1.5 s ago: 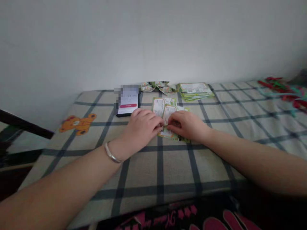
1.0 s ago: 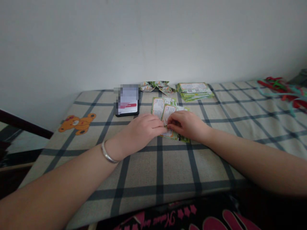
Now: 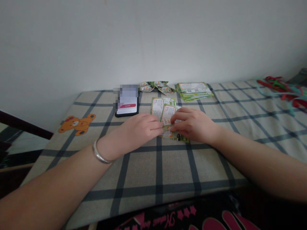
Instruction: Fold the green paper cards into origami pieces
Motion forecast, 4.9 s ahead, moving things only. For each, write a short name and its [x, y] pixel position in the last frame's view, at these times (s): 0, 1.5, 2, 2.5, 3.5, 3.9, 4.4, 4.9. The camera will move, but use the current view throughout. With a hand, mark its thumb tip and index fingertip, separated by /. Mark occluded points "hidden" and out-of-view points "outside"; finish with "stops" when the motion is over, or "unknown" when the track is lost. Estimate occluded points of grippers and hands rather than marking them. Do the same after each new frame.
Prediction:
partly folded green printed paper card: [167, 127] [168, 127] [169, 127] [167, 125] [168, 119] [167, 117] [165, 119] [164, 120]
left hand: [159, 133]/[161, 132] [151, 133]/[149, 135] [158, 132]/[162, 127] [159, 133]/[162, 119] [159, 121]/[160, 110] [158, 119]/[159, 111] [158, 123]/[159, 114] [157, 127]/[160, 102]
right hand: [175, 129]/[171, 131] [187, 126]/[181, 132] [186, 123]/[180, 125] [178, 125]/[175, 122] [178, 123]/[174, 121] [177, 121]/[174, 119] [178, 122]/[176, 121] [177, 120]/[174, 118]

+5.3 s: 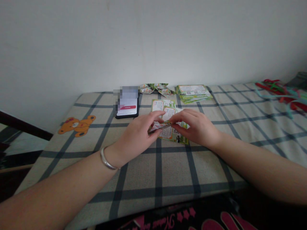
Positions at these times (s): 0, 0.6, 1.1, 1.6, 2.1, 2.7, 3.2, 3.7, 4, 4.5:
left hand: [159, 130]/[165, 113] [163, 131]/[162, 130] [161, 127]/[159, 131] [161, 128]/[160, 133] [163, 130]/[161, 133] [160, 131]/[162, 132] [160, 130]/[162, 131] [161, 130]/[162, 119] [161, 129]/[163, 118] [159, 128]/[164, 114]
right hand: [174, 125]/[171, 123] [171, 128]/[169, 126] [171, 127]/[169, 125] [169, 128]/[169, 127] [170, 129]/[170, 131] [167, 131]/[169, 132] [170, 129]/[171, 131] [173, 124]/[173, 127] [174, 125]/[173, 126] [169, 126]/[168, 127]

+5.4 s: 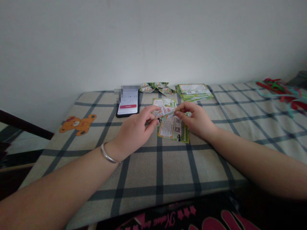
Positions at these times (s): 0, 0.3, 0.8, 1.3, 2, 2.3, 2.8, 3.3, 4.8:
partly folded green printed paper card: [165, 115] [165, 115] [163, 116] [162, 123] [164, 124] [164, 121] [164, 120] [164, 120] [166, 123]
left hand: [155, 121]/[159, 109] [156, 122]/[159, 114] [156, 122]/[159, 120] [156, 125]/[164, 120] [161, 124]/[164, 121] [159, 122]/[161, 121] [161, 125]/[162, 122] [160, 126]/[160, 121] [162, 129]/[158, 129]
right hand: [175, 113]/[176, 115] [173, 113]/[174, 114] [171, 120]/[170, 120] [169, 125]/[165, 122] [169, 128]/[166, 126] [171, 125]/[168, 124] [171, 120]/[172, 120] [173, 122]/[171, 121] [170, 124]/[170, 124]

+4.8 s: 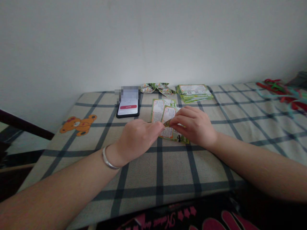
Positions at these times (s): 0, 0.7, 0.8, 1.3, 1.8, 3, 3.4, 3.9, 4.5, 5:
left hand: [163, 130]/[159, 130] [163, 129]/[157, 131] [163, 129]/[158, 130] [163, 129]/[159, 129] [163, 128]/[160, 126] [160, 125]/[159, 122] [161, 126]/[160, 122] [161, 126]/[161, 128] [162, 128]/[164, 130] [164, 129]/[164, 131]

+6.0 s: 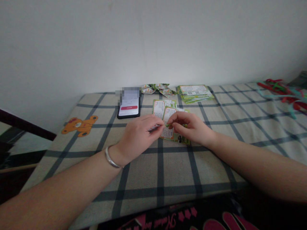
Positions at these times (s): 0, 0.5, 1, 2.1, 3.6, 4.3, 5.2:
partly folded green printed paper card: [166, 126] [167, 116] [166, 118] [164, 120] [162, 125] [164, 127] [165, 128]
left hand: [162, 127]/[163, 129] [159, 126]/[164, 112] [161, 125]/[163, 122] [159, 124]/[164, 116] [162, 127]/[163, 126] [161, 127]/[165, 128] [163, 130]/[165, 131]
right hand: [172, 127]/[168, 127] [177, 112]/[178, 114] [172, 123]/[171, 121] [173, 123]/[172, 122] [171, 125]/[173, 123] [170, 124]/[170, 127] [170, 129]/[170, 131]

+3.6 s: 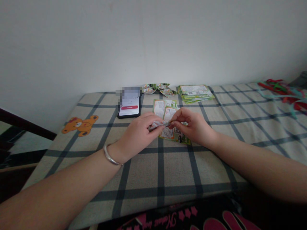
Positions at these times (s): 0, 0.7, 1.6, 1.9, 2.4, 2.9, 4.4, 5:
partly folded green printed paper card: [162, 125] [164, 127] [165, 128] [165, 129] [166, 129] [166, 128] [167, 118] [168, 119]
left hand: [162, 127]/[163, 126] [161, 127]/[165, 127] [164, 130]/[165, 130] [165, 130]/[164, 132] [163, 129]/[164, 131] [162, 127]/[164, 130] [159, 121]/[165, 111] [167, 130]/[165, 111]
right hand: [171, 125]/[173, 123] [170, 124]/[170, 127] [171, 128]/[170, 130] [171, 130]/[171, 130] [171, 131]/[170, 130] [170, 130]/[168, 129] [169, 123]/[169, 117] [169, 125]/[167, 115]

